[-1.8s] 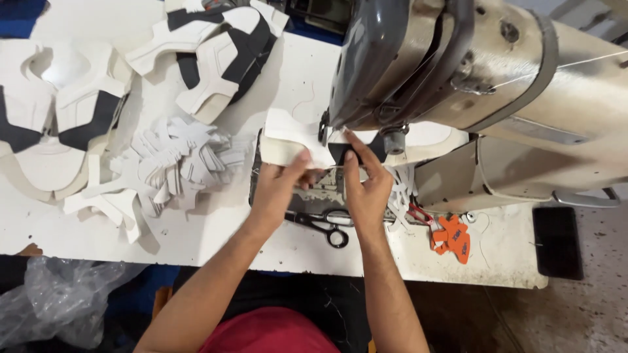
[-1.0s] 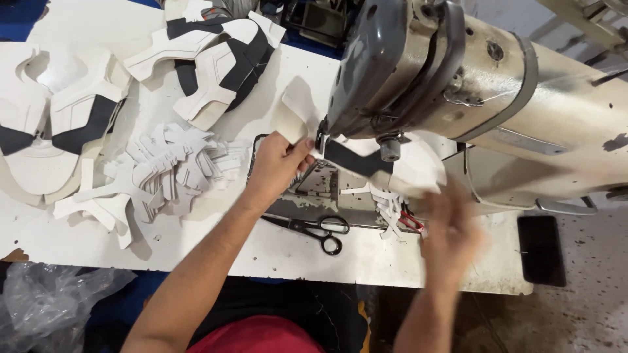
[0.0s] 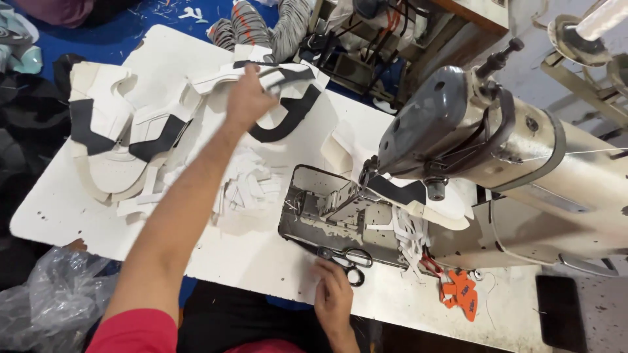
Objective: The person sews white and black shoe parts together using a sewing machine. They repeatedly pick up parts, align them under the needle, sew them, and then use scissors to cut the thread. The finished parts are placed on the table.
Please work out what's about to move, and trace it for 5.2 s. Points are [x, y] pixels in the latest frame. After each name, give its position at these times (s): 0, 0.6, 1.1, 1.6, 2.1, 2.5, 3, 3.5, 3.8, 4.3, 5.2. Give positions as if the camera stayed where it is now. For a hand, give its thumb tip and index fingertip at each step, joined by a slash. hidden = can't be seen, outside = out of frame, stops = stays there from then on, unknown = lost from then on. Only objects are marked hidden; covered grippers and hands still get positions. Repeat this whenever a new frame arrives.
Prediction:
white and black shoe upper: [260, 78] [351, 126] stops
stack of white shoe uppers with black toe rims: [283, 106] [283, 106] [270, 96] [236, 94] [240, 100] [240, 100] [238, 92] [244, 102] [245, 100] [240, 96] [240, 96]
left hand: [274, 95]/[258, 68] [308, 165]/[318, 166] [276, 135]/[280, 97] [252, 140]/[243, 105] [192, 158]/[166, 120] [167, 179]/[142, 143] [260, 140]/[252, 103] [237, 100]/[218, 67] [242, 102]/[221, 66] [303, 52]/[309, 13] [341, 56]/[342, 27]

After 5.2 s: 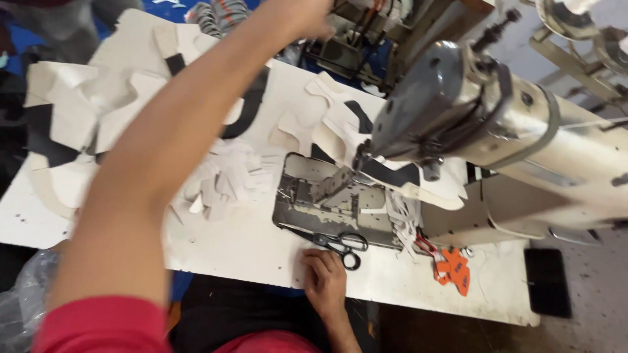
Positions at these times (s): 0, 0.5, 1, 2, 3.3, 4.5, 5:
white and black shoe upper: [88, 132] [88, 132] [88, 132] [88, 132] [145, 161] [320, 232] [327, 244]
left hand: [322, 39]/[321, 8] [205, 91]/[202, 70] [195, 75]/[201, 54] [283, 214]/[278, 174] [121, 192]/[104, 164] [169, 208]/[157, 184] [171, 202]/[166, 176]
right hand: [311, 268]/[306, 260] [307, 264]/[301, 258] [309, 269]/[302, 263] [347, 245]/[336, 243] [309, 255]/[287, 251] [313, 255]/[321, 235] [318, 257]/[324, 239]

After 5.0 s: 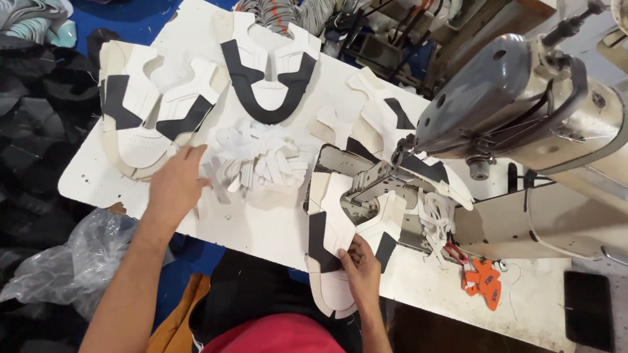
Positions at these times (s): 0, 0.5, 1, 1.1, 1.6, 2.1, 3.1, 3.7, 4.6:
white Y-shaped shoe piece: hidden [198, 170] [318, 34] [322, 33] [315, 26] [319, 39] [314, 96] [324, 102] [297, 188]
left hand: [209, 179]/[207, 154] [205, 166]/[204, 157] [308, 34]/[305, 34] [316, 37]/[308, 33] [310, 38]/[294, 12] [312, 48]/[296, 15] [303, 102]/[295, 77] [319, 121]/[314, 99] [288, 198]/[288, 186]

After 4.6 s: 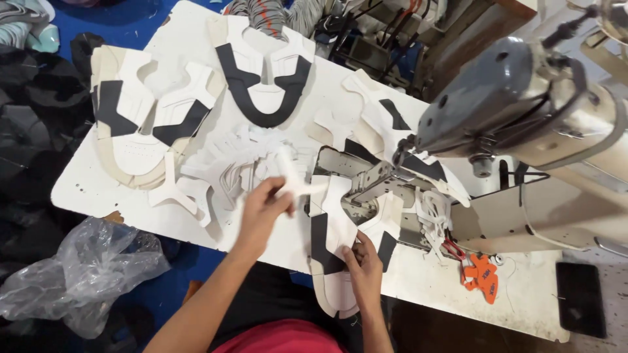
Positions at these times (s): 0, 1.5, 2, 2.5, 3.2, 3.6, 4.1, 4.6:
white and black shoe upper: [350, 243] [304, 195] [304, 195] [304, 195] [331, 235] [338, 246] [338, 256] [337, 257]
white Y-shaped shoe piece: [297, 186] hidden hidden hidden [316, 259] [306, 254] [335, 234] [336, 235]
right hand: [346, 249]/[353, 234] outside outside outside [354, 265]/[363, 241] [353, 272]/[355, 258] [362, 277]/[354, 254] [354, 261]/[350, 255]

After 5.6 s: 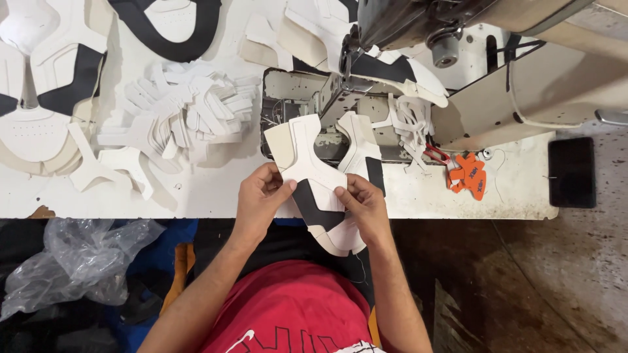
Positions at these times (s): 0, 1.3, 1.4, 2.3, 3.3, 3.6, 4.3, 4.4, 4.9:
white and black shoe upper: [332, 184] [337, 191] [337, 194] [342, 190] [354, 167] [354, 160] [351, 135] [339, 131] [337, 138]
white Y-shaped shoe piece: [308, 165] [313, 177] [313, 180] [339, 162] [358, 126] [357, 115] [358, 91] [356, 89] [363, 91]
left hand: [295, 184]/[293, 174] [306, 157]/[298, 148] [304, 157]/[300, 150] [330, 127]/[325, 131] [342, 119]/[336, 112] [343, 101]/[345, 90] [343, 64]/[338, 54] [347, 59]/[348, 48] [354, 104]/[338, 79]
right hand: [337, 189]/[333, 182] [342, 203]/[341, 198] [343, 204]/[341, 197] [360, 198]/[360, 198] [377, 167]/[376, 169] [375, 155]/[374, 158] [375, 126]/[375, 137] [363, 127]/[365, 140] [364, 127]/[351, 143]

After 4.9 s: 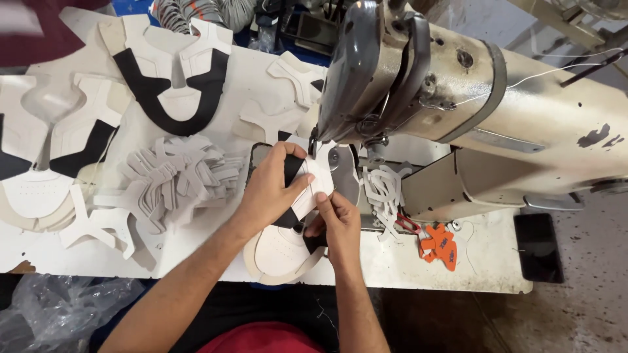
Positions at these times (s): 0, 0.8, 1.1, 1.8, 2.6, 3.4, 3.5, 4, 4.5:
white and black shoe upper: [273, 122] [273, 122] [273, 122] [273, 122] [282, 108] [121, 138] [105, 145] [77, 170] [60, 169]
white and black shoe upper: [299, 201] [281, 183] [301, 190] [320, 179] [310, 179] stops
white Y-shaped shoe piece: [317, 165] [307, 135] [299, 142] [294, 146] [291, 164] stops
black scissors: hidden hidden hidden [311, 238] [311, 238] [295, 238] [292, 252] [226, 254] [226, 246]
left hand: [310, 175]/[297, 154] [307, 146]/[303, 127] [296, 152]/[282, 136] [297, 177]/[279, 160] [284, 117]/[264, 124] [192, 144]/[166, 116] [197, 155]/[168, 126] [197, 188]/[177, 182] [199, 195]/[179, 184]
right hand: [320, 194]/[310, 206] [311, 166]/[292, 189] [363, 177]/[352, 172] [500, 193]/[537, 186] [487, 212]/[530, 200] [316, 267]/[314, 263] [297, 277]/[300, 287] [224, 281]/[230, 265] [227, 262]/[232, 264]

